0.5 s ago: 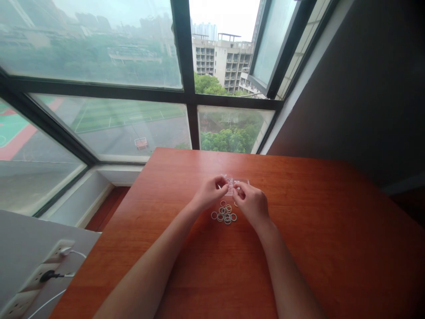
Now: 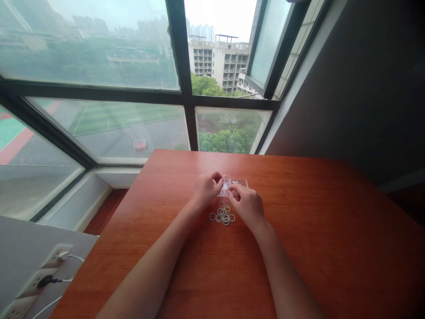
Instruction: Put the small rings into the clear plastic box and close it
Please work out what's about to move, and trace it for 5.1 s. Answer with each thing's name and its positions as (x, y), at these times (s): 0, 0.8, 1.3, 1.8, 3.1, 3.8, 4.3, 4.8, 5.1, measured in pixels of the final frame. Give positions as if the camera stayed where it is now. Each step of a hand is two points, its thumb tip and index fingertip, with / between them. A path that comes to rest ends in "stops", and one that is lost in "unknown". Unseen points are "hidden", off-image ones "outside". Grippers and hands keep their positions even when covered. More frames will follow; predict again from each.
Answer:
small pink ring: (222, 205) (222, 205) (222, 201) (225, 189) hidden hidden hidden hidden hidden
small pink ring: (212, 216) (212, 216) (212, 216) (212, 216) (212, 216) (212, 216) (217, 208) (231, 186) (230, 187)
left hand: (222, 181)/(223, 181) (214, 181)/(217, 180) (216, 182)/(218, 182) (224, 187)/(223, 192) (220, 177)/(221, 172) (215, 179)/(218, 178) (216, 179)/(218, 179) (231, 190)/(228, 192) (229, 189)/(227, 191)
right hand: (231, 192)/(229, 192) (224, 206)/(223, 206) (225, 203)/(224, 205) (229, 194)/(227, 194) (224, 201)/(222, 200) (215, 213)/(214, 214) (219, 206)/(219, 207) (235, 189)/(234, 189) (235, 189)/(233, 189)

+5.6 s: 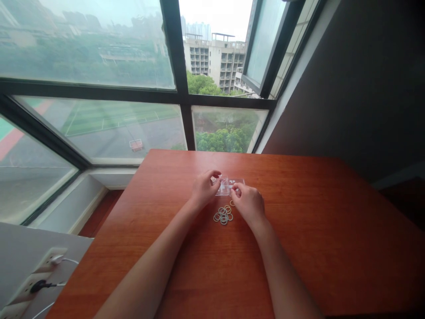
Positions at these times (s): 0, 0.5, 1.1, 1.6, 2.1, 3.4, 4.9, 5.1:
small yellow ring: (232, 204) (232, 204) (230, 205) (228, 198) (227, 187) (214, 184) hidden hidden
small yellow ring: (228, 209) (228, 209) (228, 209) (228, 209) (228, 209) (228, 209) (227, 187) (227, 188)
left hand: (220, 180)/(221, 175) (213, 179)/(216, 178) (212, 181)/(215, 179) (213, 182)/(216, 181) (227, 187)/(226, 191) (211, 180)/(211, 183) (227, 189)/(225, 192) (227, 191)/(226, 194)
right hand: (233, 190)/(232, 191) (237, 196)/(235, 198) (232, 204)/(230, 206) (231, 198)/(231, 199) (231, 189)/(230, 188) stops

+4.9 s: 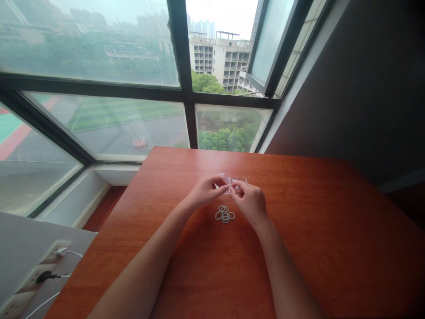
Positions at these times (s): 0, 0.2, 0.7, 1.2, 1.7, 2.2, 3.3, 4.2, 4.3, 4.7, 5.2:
small yellow ring: (229, 185) (229, 186) (219, 185) hidden hidden hidden hidden hidden hidden hidden hidden
small yellow ring: (226, 209) (226, 209) (226, 209) (226, 209) (227, 203) (228, 203) (228, 184) (217, 185) (218, 187) hidden hidden
left hand: (229, 188)/(227, 191) (229, 189)/(229, 192) (215, 181)/(216, 182) (214, 179)/(215, 180) (216, 180)/(217, 182) (218, 181)/(219, 183) (226, 185)/(225, 188) (217, 184)/(217, 186) (215, 183)/(216, 185) stops
right hand: (233, 189)/(232, 190) (232, 190)/(231, 190) (233, 191)/(231, 191) (232, 201)/(229, 203) (231, 201)/(231, 202) (232, 199)/(231, 200) (233, 189)/(233, 189) (233, 189)/(232, 189) (233, 190)/(232, 189) (224, 212)/(219, 211) (222, 214)/(217, 215)

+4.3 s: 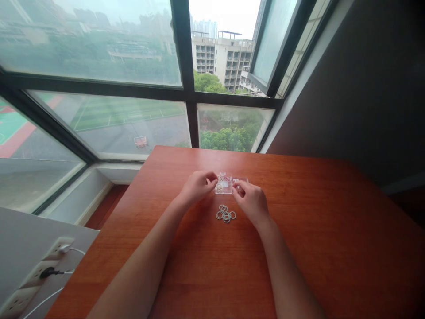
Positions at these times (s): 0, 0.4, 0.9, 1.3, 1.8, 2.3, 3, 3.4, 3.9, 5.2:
small yellow ring: (219, 214) (219, 214) (219, 214) (219, 214) (218, 217) (229, 189) (229, 184) (218, 186) hidden hidden
left hand: (217, 182)/(218, 184) (216, 181)/(217, 183) (216, 181)/(217, 183) (216, 181)/(218, 183) (217, 181)/(218, 183) (219, 182)/(220, 185) (226, 186)/(225, 190) (217, 182)/(218, 184) stops
right hand: (234, 189)/(233, 189) (226, 212)/(220, 210) (223, 213)/(219, 214) (225, 208)/(222, 209) (222, 214)/(221, 217) (230, 191)/(229, 192) (234, 189)/(233, 189) (235, 188)/(233, 188) (233, 211)/(228, 213) (229, 209)/(227, 210)

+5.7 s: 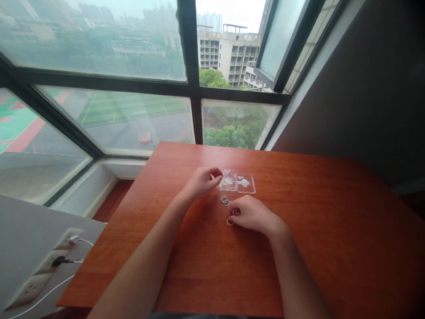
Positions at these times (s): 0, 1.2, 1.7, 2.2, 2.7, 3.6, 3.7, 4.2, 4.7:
small yellow ring: (230, 222) (235, 183) (223, 182) hidden hidden hidden hidden hidden hidden
small green ring: hidden (230, 204) (230, 204) (230, 204) (231, 204) (237, 182) (236, 182) (228, 182) hidden
left hand: (221, 178)/(223, 180) (233, 185)/(232, 189) (221, 179)/(222, 181) (221, 182)/(223, 173) (221, 184)/(224, 174) (232, 184)/(233, 184) (231, 183)/(233, 183) (226, 181)/(228, 181) (225, 179)/(226, 179)
right hand: (233, 219)/(230, 222) (239, 186)/(237, 185) (241, 185)/(239, 184) (243, 188)/(241, 187) (234, 204)/(234, 207) (242, 184)/(240, 185) (242, 184)/(241, 184) (242, 184)/(240, 184) (229, 200)/(228, 201)

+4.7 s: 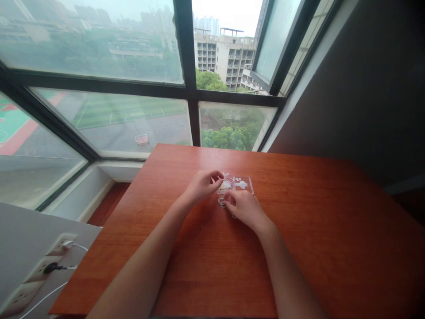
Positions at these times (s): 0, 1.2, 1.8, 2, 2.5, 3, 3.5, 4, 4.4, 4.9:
small light blue ring: (224, 203) (235, 186) (235, 184) (229, 184) hidden hidden hidden hidden hidden hidden
small light blue ring: (230, 205) (230, 205) (230, 205) (230, 205) (230, 205) (230, 205) (230, 205) (229, 204) (228, 205) (232, 184)
left hand: (222, 181)/(224, 181) (231, 188)/(232, 190) (231, 188)/(231, 189) (228, 186)/(228, 186) (228, 190)/(228, 189) (222, 186)/(223, 185) (220, 188)/(222, 188) (222, 187)/(223, 187) (220, 180)/(221, 181) (230, 185)/(229, 187)
right hand: (227, 201)/(226, 202) (239, 187)/(238, 189) (240, 187)/(239, 188) (244, 188)/(242, 189) (240, 193)/(234, 191) (236, 194)/(233, 193) (234, 204)/(234, 207) (233, 202)/(233, 205) (234, 205)/(230, 206) (236, 187)/(235, 188)

